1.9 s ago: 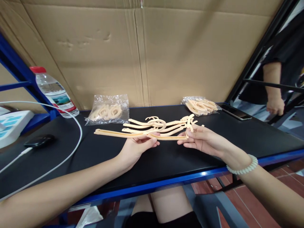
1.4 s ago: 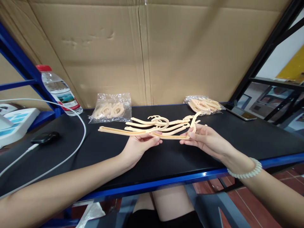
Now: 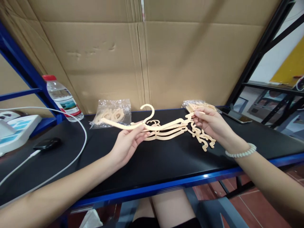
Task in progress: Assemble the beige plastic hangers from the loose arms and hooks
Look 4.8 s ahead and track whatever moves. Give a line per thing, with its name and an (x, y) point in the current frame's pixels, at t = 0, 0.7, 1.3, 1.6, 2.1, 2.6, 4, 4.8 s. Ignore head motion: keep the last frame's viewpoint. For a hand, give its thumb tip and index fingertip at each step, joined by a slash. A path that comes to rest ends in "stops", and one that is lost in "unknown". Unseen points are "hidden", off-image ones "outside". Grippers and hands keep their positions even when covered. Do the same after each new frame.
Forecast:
beige plastic hanger: (144, 126) (152, 117) (153, 123) (155, 124) (155, 123) (158, 123) (164, 122) (166, 123)
beige plastic hanger: (156, 127) (156, 127) (156, 127) (156, 127) (156, 127) (159, 126) (164, 125) (167, 127)
stack of beige hanger bodies: (157, 135) (157, 135) (157, 135) (157, 135) (157, 135) (158, 134) (165, 133) (166, 135)
bunch of loose beige hanger arms: (202, 137) (202, 137) (202, 137) (202, 137) (202, 137) (202, 137) (197, 132) (205, 127)
curved beige hanger arm: (191, 117) (187, 114) (186, 120) (186, 121) (188, 120) (184, 115) (187, 112) (186, 112)
left hand: (143, 126)/(146, 123) (130, 120)/(126, 118) (132, 125)/(130, 125) (132, 126)/(133, 125) (147, 145)/(150, 122) (153, 139)/(159, 126) (154, 138)/(162, 127) (154, 139)/(163, 129)
right hand: (195, 112)/(196, 113) (188, 113)/(188, 112) (187, 119)/(187, 121) (187, 119)/(186, 120) (198, 109)/(197, 111) (209, 102)/(207, 105) (195, 143)/(191, 132) (201, 132)/(203, 127)

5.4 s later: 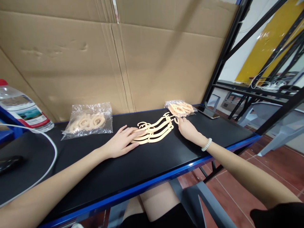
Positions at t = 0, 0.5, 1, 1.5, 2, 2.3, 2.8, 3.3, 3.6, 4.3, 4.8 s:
beige plastic hanger: (148, 127) (148, 126) (148, 127) (149, 127) (149, 127) (148, 127) (149, 131) (151, 135) stops
beige plastic hanger: (149, 130) (149, 130) (149, 131) (150, 130) (149, 131) (149, 131) (149, 135) (151, 138) stops
stack of beige hanger bodies: (149, 137) (149, 138) (149, 137) (149, 138) (149, 138) (148, 138) (148, 142) (149, 147) stops
bunch of loose beige hanger arms: (178, 121) (186, 129) (181, 125) (182, 125) (183, 114) (148, 108) (153, 121) (163, 120) (170, 121) stops
left hand: (138, 143)/(146, 132) (138, 143)/(146, 132) (138, 143)/(146, 133) (138, 143)/(146, 133) (138, 144)/(147, 132) (137, 145)/(146, 133) (137, 147)/(147, 136) (138, 153)/(148, 139) (135, 153)/(145, 139) (121, 134)/(126, 131) (124, 137)/(128, 134)
right hand: (181, 125)/(179, 121) (187, 111)/(187, 114) (181, 129)/(186, 128) (184, 130)/(184, 126) (183, 118)/(182, 116) (152, 112)/(151, 109) (155, 125)/(154, 122) (163, 122)/(163, 118) (171, 116)/(167, 114) (177, 115)/(173, 116) (179, 118)/(180, 119)

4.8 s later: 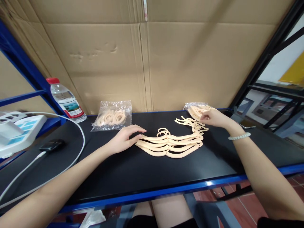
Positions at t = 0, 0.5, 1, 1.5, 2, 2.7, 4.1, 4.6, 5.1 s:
beige plastic hanger: (168, 136) (168, 136) (168, 136) (167, 137) (167, 137) (168, 132) (181, 123) (180, 123) (179, 126)
curved beige hanger arm: hidden hidden (192, 113) (147, 141) (139, 131) (137, 126) (136, 127) (136, 127) (132, 127)
left hand: (142, 135)/(146, 132) (143, 136)/(148, 134) (147, 136)/(151, 132) (156, 143)/(157, 137) (146, 132)/(146, 132) (138, 126)/(139, 130) (146, 132)/(144, 132) (147, 134)/(145, 136) (145, 134)/(140, 137)
right hand: (201, 121)/(202, 123) (204, 125)/(206, 127) (190, 114)/(191, 113) (160, 134)/(162, 135) (170, 134)/(173, 137) (172, 133)/(177, 137) (178, 121)/(180, 125) (178, 124)/(179, 127) (178, 126)/(178, 126)

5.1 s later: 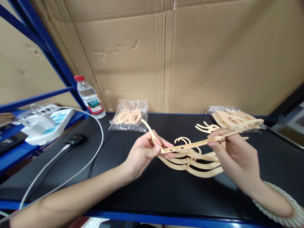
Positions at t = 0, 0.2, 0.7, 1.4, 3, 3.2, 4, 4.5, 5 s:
beige plastic hanger: (212, 139) (212, 140) (210, 142) (211, 142) (182, 116) (185, 117) (197, 124) (187, 119) (184, 119)
curved beige hanger arm: (152, 134) (153, 133) (153, 132) (146, 134) hidden (152, 114) (157, 119) (156, 116) (153, 112)
curved beige hanger arm: hidden hidden hidden hidden hidden hidden (237, 129) (221, 115) (216, 115)
right hand: (209, 139)/(209, 139) (209, 140)/(209, 140) (206, 141)/(207, 143) (208, 140)/(209, 143) (185, 122)/(186, 117) (186, 123)/(186, 118) (135, 195)/(133, 193) (226, 108)/(212, 106) (215, 114)/(215, 116)

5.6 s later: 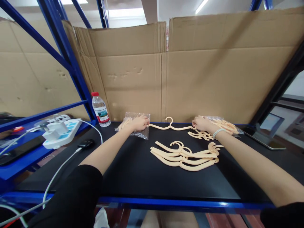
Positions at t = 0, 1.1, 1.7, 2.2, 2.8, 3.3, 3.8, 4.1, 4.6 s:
beige plastic hanger: (180, 151) (180, 151) (180, 151) (180, 151) (180, 151) (180, 149) (184, 141) (186, 138) (190, 134)
curved beige hanger arm: hidden hidden (201, 136) (182, 138) (164, 135) (157, 132) (152, 126) (151, 127) (153, 130)
right hand: (191, 126)/(191, 122) (204, 136)/(201, 137) (197, 135)/(198, 136) (188, 137)/(188, 137) (179, 136)/(181, 138) (180, 149)/(183, 152) (184, 142)/(188, 142) (186, 138)/(189, 138) (188, 132)/(192, 137)

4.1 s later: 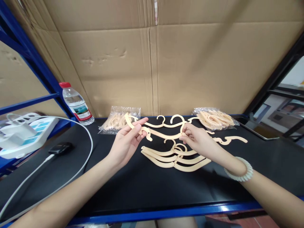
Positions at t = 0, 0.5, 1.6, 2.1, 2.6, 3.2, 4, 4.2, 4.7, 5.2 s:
beige plastic hanger: (181, 136) (185, 131) (189, 127) (190, 129) (186, 132) (188, 131) (188, 132) (187, 132) (186, 134) (186, 135)
curved beige hanger arm: (137, 128) (141, 131) (140, 129) (139, 130) (137, 133) (136, 132) (138, 129) (137, 129) (135, 131) (131, 134)
left hand: (143, 125)/(145, 122) (150, 136)/(149, 125) (150, 134)/(146, 133) (150, 135)/(145, 137) (150, 136)/(142, 141) (150, 135)/(144, 136) (149, 135)/(145, 138) (149, 135)/(144, 138) (148, 134)/(142, 138) (148, 133)/(140, 139)
right hand: (181, 136)/(184, 136) (183, 129)/(188, 135) (188, 126)/(189, 129) (190, 128)/(190, 129) (186, 132)/(187, 134) (188, 131)/(188, 132) (189, 132)/(189, 132) (189, 132)/(189, 132) (188, 134)/(188, 134) (186, 136)/(187, 138)

